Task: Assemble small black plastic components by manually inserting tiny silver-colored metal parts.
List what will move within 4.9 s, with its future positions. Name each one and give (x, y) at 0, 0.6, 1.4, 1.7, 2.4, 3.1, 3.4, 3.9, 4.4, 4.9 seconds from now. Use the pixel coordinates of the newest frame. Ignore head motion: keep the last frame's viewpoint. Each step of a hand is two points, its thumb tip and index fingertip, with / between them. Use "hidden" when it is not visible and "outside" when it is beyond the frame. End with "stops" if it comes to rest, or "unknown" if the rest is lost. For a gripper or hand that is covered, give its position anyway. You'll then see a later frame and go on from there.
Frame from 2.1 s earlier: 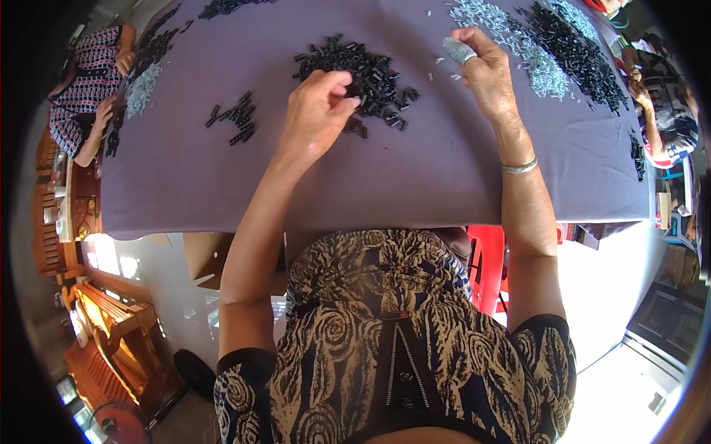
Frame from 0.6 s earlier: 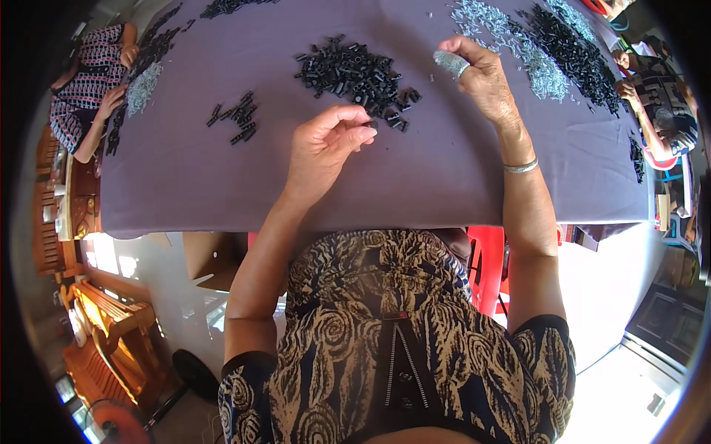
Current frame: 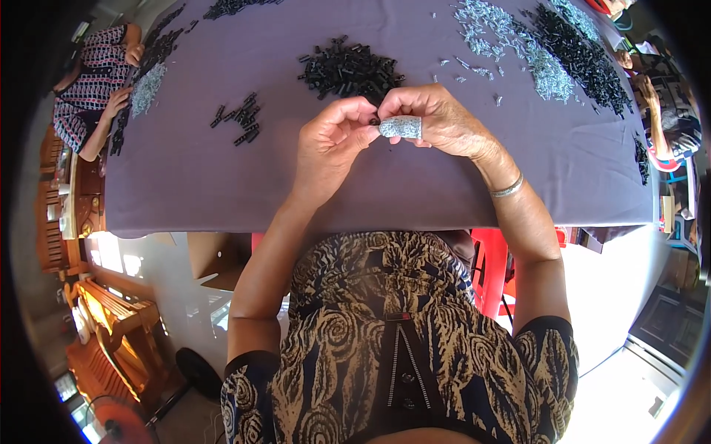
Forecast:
small black plastic shell: (373, 121) (375, 126) (377, 132) (382, 134) (380, 125) (351, 109) (351, 111) (364, 120) (382, 133) (383, 133)
small black plastic cover: hidden hidden hidden hidden hidden (404, 126) (404, 126) (406, 126) (390, 125) (387, 133)
left hand: (376, 132)/(375, 110) (375, 141)/(366, 91) (377, 140)/(381, 127) (382, 142)/(386, 130) (381, 134)/(382, 121) (350, 120)/(349, 104) (349, 119)/(349, 105) (364, 127)/(364, 115) (383, 141)/(386, 129) (384, 142)/(385, 129)
right hand: (388, 128)/(383, 128) (370, 135)/(388, 134) (437, 69)/(442, 65) (437, 76)/(442, 71) (387, 114)/(382, 111) (413, 98)/(407, 95) (413, 118)/(410, 113) (415, 131)/(415, 122) (396, 123)/(395, 120) (387, 126)/(386, 123)

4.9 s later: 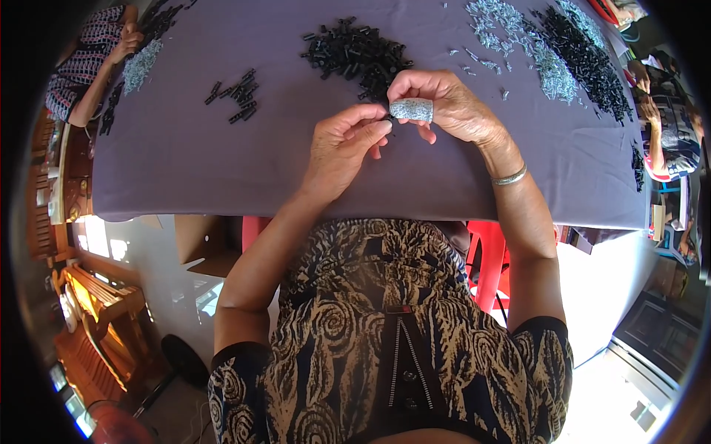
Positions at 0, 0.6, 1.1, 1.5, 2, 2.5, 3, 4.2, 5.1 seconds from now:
small black plastic shell: (388, 118) (383, 116) (383, 106) (385, 107) hidden hidden hidden hidden (260, 114)
small black plastic cover: (393, 118) (391, 108) (389, 101) hidden hidden hidden hidden hidden (266, 109)
left hand: (388, 127)/(390, 114) (382, 124)/(385, 112) (380, 118)/(381, 102) (381, 122)/(380, 103) (380, 97)/(403, 93) (391, 84)/(397, 88) (387, 83)/(392, 91) (299, 101)/(294, 87) (384, 105)/(385, 88)
right hand: (394, 110)/(392, 108) (391, 109)/(384, 105) (410, 69)/(389, 103) (394, 87)/(385, 132) (389, 94)/(393, 140) (395, 83)/(388, 127) (390, 85)/(389, 130) (413, 87)/(418, 90) (414, 105)/(412, 96)

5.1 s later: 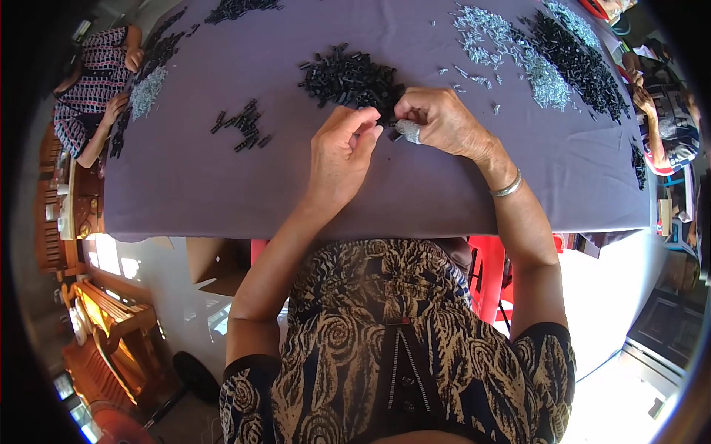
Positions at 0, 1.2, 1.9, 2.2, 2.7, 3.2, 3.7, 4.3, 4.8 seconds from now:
small black plastic shell: (380, 121) (378, 132) (385, 135) (380, 140) (370, 126) (381, 129) (381, 130) (377, 128) (373, 125)
small black plastic cover: hidden hidden hidden hidden (398, 135) (403, 123) (386, 125) (381, 122) (377, 120)
left hand: (377, 130)/(378, 113) (378, 139)/(382, 128) (383, 144)/(385, 130) (381, 146)/(386, 133) (367, 136)/(369, 122) (380, 139)/(383, 126) (381, 139)/(384, 126) (378, 139)/(382, 130) (369, 137)/(370, 121)
right hand: (407, 128)/(405, 118) (470, 91)/(467, 82) (390, 122)/(386, 119) (380, 129)/(376, 123) (408, 134)/(405, 125) (404, 124)/(404, 122) (390, 117)/(386, 114) (390, 130)/(377, 127) (398, 91)/(382, 133)

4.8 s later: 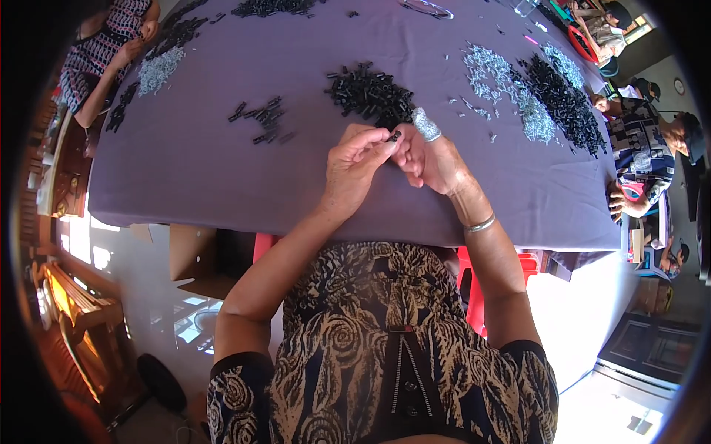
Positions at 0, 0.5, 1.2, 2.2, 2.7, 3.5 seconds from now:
left hand: (388, 147)/(390, 133) (384, 149)/(396, 130) (375, 135)/(384, 145) (288, 125)/(285, 117) (360, 138)/(363, 130) (378, 143)/(381, 133)
right hand: (421, 111)/(398, 146) (403, 128)/(401, 170) (374, 139)/(370, 177) (390, 132)/(390, 122) (424, 125)/(423, 116) (475, 110)/(474, 103)

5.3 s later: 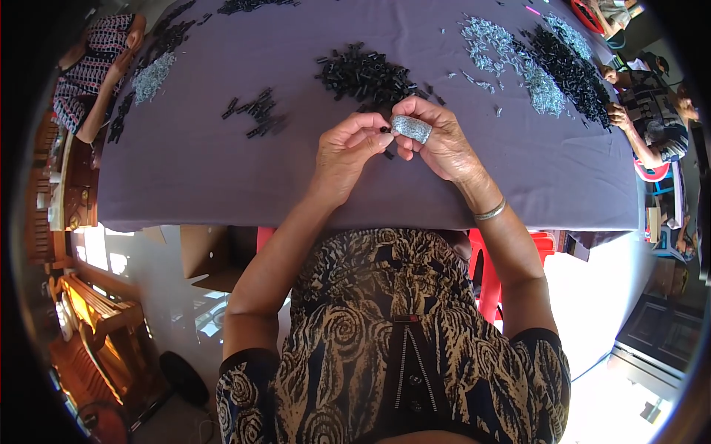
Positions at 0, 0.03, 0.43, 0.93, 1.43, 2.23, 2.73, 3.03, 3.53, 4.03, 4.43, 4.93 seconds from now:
small black plastic shell: (384, 130) (386, 130) (392, 136) (391, 132) (382, 126) (368, 118) (367, 116) (368, 118) (366, 116) (368, 118) (376, 120) (382, 126)
small black plastic cover: hidden hidden hidden hidden hidden hidden hidden hidden hidden hidden (419, 95) (387, 118)
left hand: (388, 139)/(387, 125) (388, 138)/(388, 125) (390, 143)/(388, 121) (388, 140)/(382, 111) (389, 138)/(386, 117) (368, 125)/(369, 112) (365, 124)/(365, 111) (368, 126)/(367, 114) (366, 124)/(365, 112) (368, 126)/(367, 113) (377, 129)/(376, 115) (383, 134)/(384, 122)
right hand: (400, 122)/(396, 118) (400, 122)/(396, 118) (395, 123)/(395, 123) (399, 125)/(393, 117) (399, 135)/(391, 129) (457, 87)/(453, 83) (433, 100)/(434, 96) (418, 100)/(422, 97) (429, 105)/(427, 102) (428, 114)/(424, 106) (427, 100)/(420, 94) (398, 114)/(389, 111)

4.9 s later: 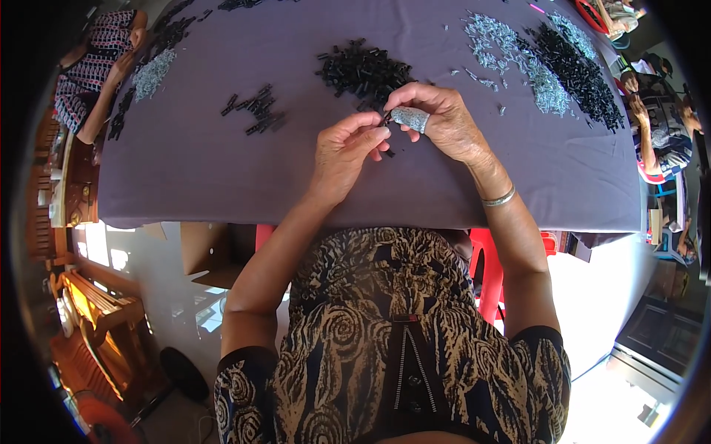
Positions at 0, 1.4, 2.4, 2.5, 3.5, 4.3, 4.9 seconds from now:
left hand: (383, 131)/(385, 120) (383, 130)/(383, 116) (374, 130)/(384, 127) (378, 131)/(386, 127) (355, 114)/(371, 111) (271, 93)/(260, 84) (370, 132)/(372, 125)
right hand: (399, 112)/(389, 108) (418, 89)/(398, 107) (373, 118)/(360, 148) (377, 120)/(366, 151) (387, 99)/(380, 142) (457, 74)/(456, 84) (442, 123)/(442, 119)

